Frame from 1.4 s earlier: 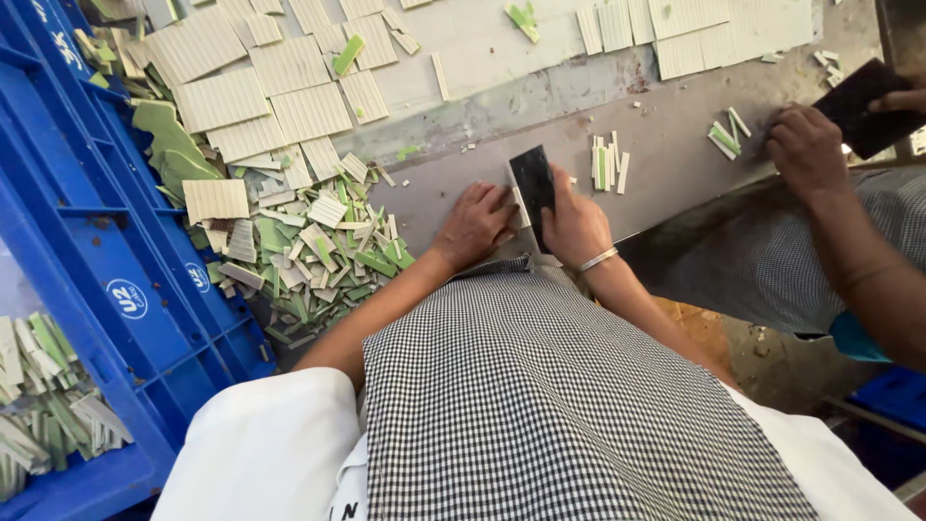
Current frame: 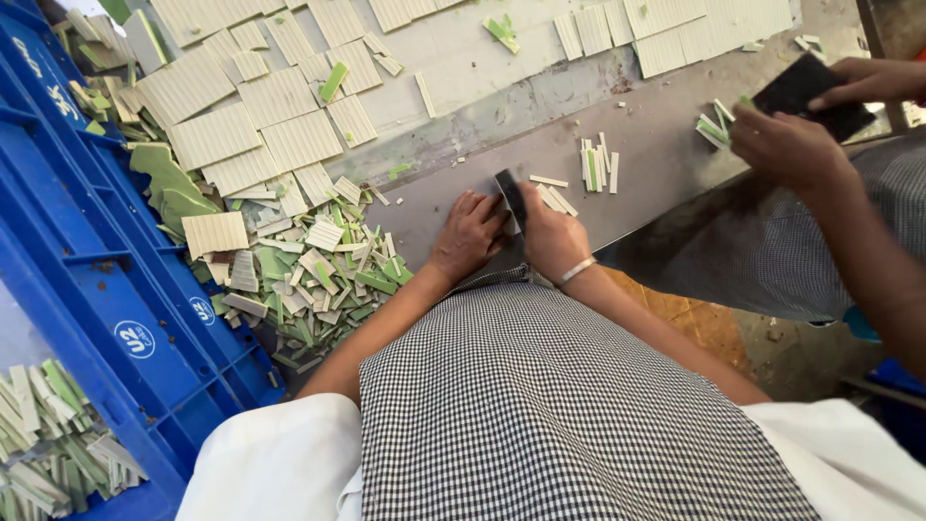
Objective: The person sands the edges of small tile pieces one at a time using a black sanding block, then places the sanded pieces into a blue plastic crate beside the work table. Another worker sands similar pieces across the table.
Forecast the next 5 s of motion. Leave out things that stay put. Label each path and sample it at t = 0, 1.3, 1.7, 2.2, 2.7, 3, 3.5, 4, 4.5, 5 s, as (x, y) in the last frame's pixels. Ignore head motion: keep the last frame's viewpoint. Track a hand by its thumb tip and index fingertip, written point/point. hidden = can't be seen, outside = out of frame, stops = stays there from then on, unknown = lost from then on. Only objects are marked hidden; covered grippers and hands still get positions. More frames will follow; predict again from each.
black rectangular sanding block: (512, 198) (497, 170) (508, 200) (487, 203) (640, 209) (647, 220) (626, 168) (564, 203) (567, 201) (571, 196)
bunch of green and cream strips: (598, 165) (598, 165) (598, 165) (598, 165) (598, 165) (598, 165) (595, 168) (535, 193) (470, 194) (487, 238)
left hand: (508, 240)/(506, 211) (504, 240)/(496, 207) (506, 236)/(497, 207) (494, 237)/(490, 210) (501, 216)/(507, 188) (523, 183)/(529, 169) (530, 174)/(546, 169) (491, 213)/(484, 193) (419, 179)/(447, 172) (460, 211)/(486, 213)
right hand: (527, 221)/(522, 179) (513, 199)/(509, 155) (525, 221)/(527, 176) (504, 222)/(498, 179) (625, 215)/(650, 198) (633, 228)/(656, 208) (611, 178)/(637, 141) (545, 207)/(554, 161) (508, 231)/(486, 186) (473, 184)/(456, 173)

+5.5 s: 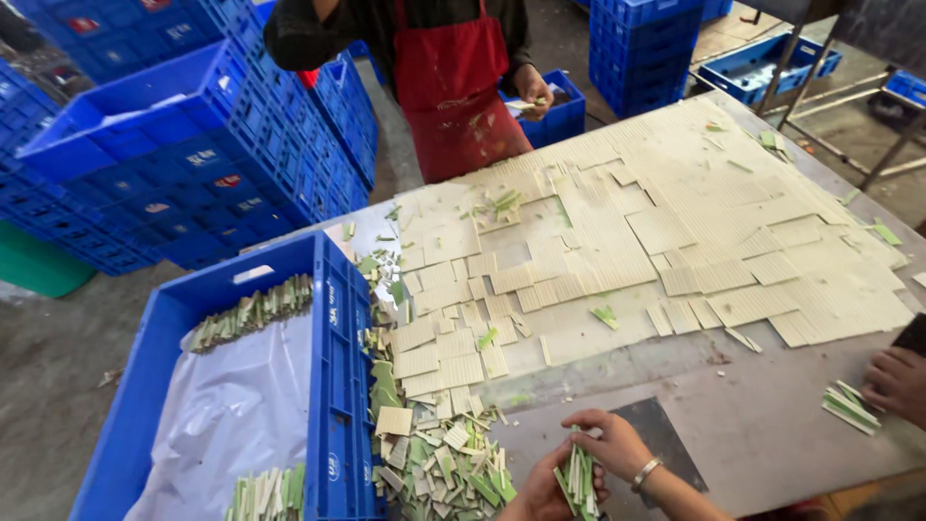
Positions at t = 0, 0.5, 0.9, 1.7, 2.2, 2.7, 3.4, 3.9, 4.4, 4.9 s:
bunch of green and cream strips: (577, 482) (584, 488) (560, 411) (564, 425) (602, 489) (605, 490) (611, 488) (606, 488) (605, 488) (601, 507)
left hand: (572, 437)/(598, 453) (559, 432)/(593, 449) (519, 389)/(550, 380) (548, 416)/(554, 399) (605, 478)/(613, 459) (614, 505)/(621, 459) (574, 442)/(623, 447) (588, 453)/(628, 470) (604, 466)/(621, 464) (582, 467)/(599, 461)
right hand: (573, 432)/(566, 418) (590, 462)/(585, 429) (588, 454)/(587, 421) (585, 479)/(591, 461) (611, 465)/(585, 447) (614, 452)/(604, 437) (623, 433)/(620, 418) (613, 469)/(611, 451) (633, 435)/(624, 426) (620, 513)/(589, 475)

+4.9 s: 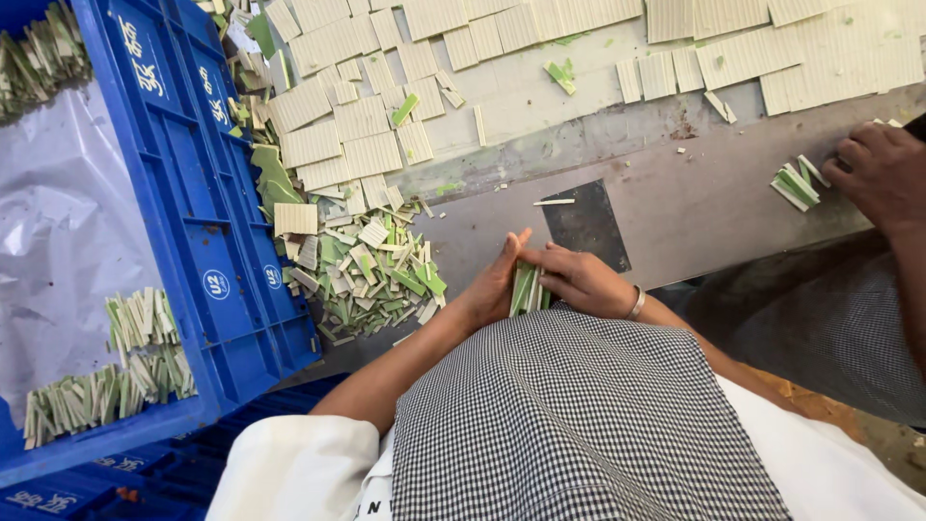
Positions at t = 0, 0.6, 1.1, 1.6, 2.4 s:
black rectangular sanding block: (586, 230) (586, 230) (586, 230) (586, 230) (568, 240)
bunch of green and cream strips: (528, 287) (382, 176) (144, 324) hidden hidden
left hand: (513, 243)/(532, 231) (388, 193)/(394, 167) (145, 267)/(92, 263) (92, 238)/(48, 205) (365, 253)/(348, 226)
right hand: (545, 282)/(520, 251) (609, 213)/(599, 177) (602, 218)/(602, 186) (581, 224)/(588, 165) (580, 232)/(577, 216)

